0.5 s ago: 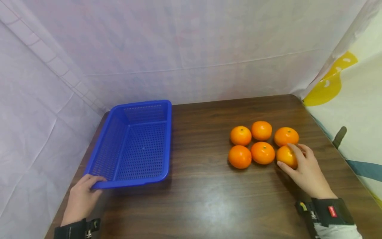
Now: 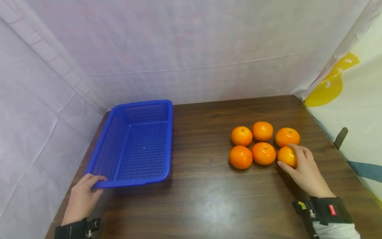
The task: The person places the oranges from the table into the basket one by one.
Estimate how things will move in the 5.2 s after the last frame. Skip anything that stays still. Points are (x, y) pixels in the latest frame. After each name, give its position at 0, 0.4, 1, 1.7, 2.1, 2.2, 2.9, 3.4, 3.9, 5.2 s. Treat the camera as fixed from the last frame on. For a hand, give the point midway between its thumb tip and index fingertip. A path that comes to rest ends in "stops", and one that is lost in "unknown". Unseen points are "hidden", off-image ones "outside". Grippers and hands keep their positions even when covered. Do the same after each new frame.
yellowish orange: (289, 157) (291, 158) (287, 157) (282, 155) (278, 156) (277, 156) (264, 154) (257, 153) (250, 154) (225, 150)
right hand: (281, 153) (283, 154) (280, 153) (275, 152) (271, 153) (269, 153) (256, 152) (249, 152) (241, 152) (216, 150)

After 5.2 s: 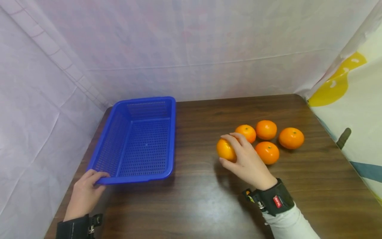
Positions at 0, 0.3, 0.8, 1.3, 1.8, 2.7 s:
yellowish orange: (228, 149) (221, 149) (209, 151) (199, 149) (186, 149) (167, 151)
right hand: (219, 148) (211, 150) (201, 151) (191, 151) (178, 150) (158, 154)

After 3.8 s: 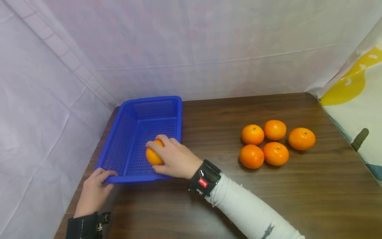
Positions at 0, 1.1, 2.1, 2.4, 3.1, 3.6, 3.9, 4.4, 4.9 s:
yellowish orange: (157, 153) (156, 158) (161, 161) stops
right hand: (149, 156) (148, 160) (151, 163) (149, 162) (153, 157) (159, 158) (167, 158) (175, 157) (183, 157)

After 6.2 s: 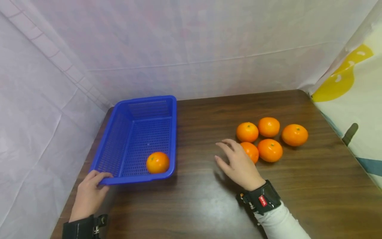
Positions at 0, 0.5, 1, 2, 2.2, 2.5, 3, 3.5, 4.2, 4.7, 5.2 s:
reddish orange: (247, 154) (247, 154) (247, 154) (244, 154) (244, 154) (244, 154) (244, 154) (243, 152) (236, 147) (231, 146) (224, 140)
right hand: (214, 150) (230, 147) (238, 147) (234, 149) (233, 151) (233, 153) (234, 152) (233, 149) (226, 145) (222, 144) (214, 140)

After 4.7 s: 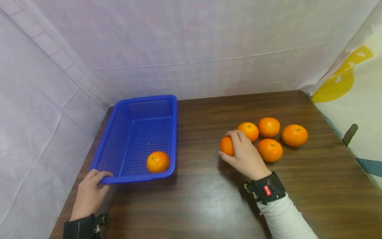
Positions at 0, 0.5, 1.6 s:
reddish orange: (231, 145) (224, 140) (196, 132)
right hand: (222, 144) (214, 139) (187, 133)

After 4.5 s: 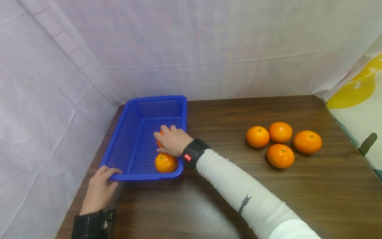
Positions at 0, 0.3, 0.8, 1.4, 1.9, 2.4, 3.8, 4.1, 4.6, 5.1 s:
right hand: (155, 143) (155, 144) (156, 143) (157, 146) (158, 146) (155, 144) (162, 139) (166, 138) (173, 141) (177, 143)

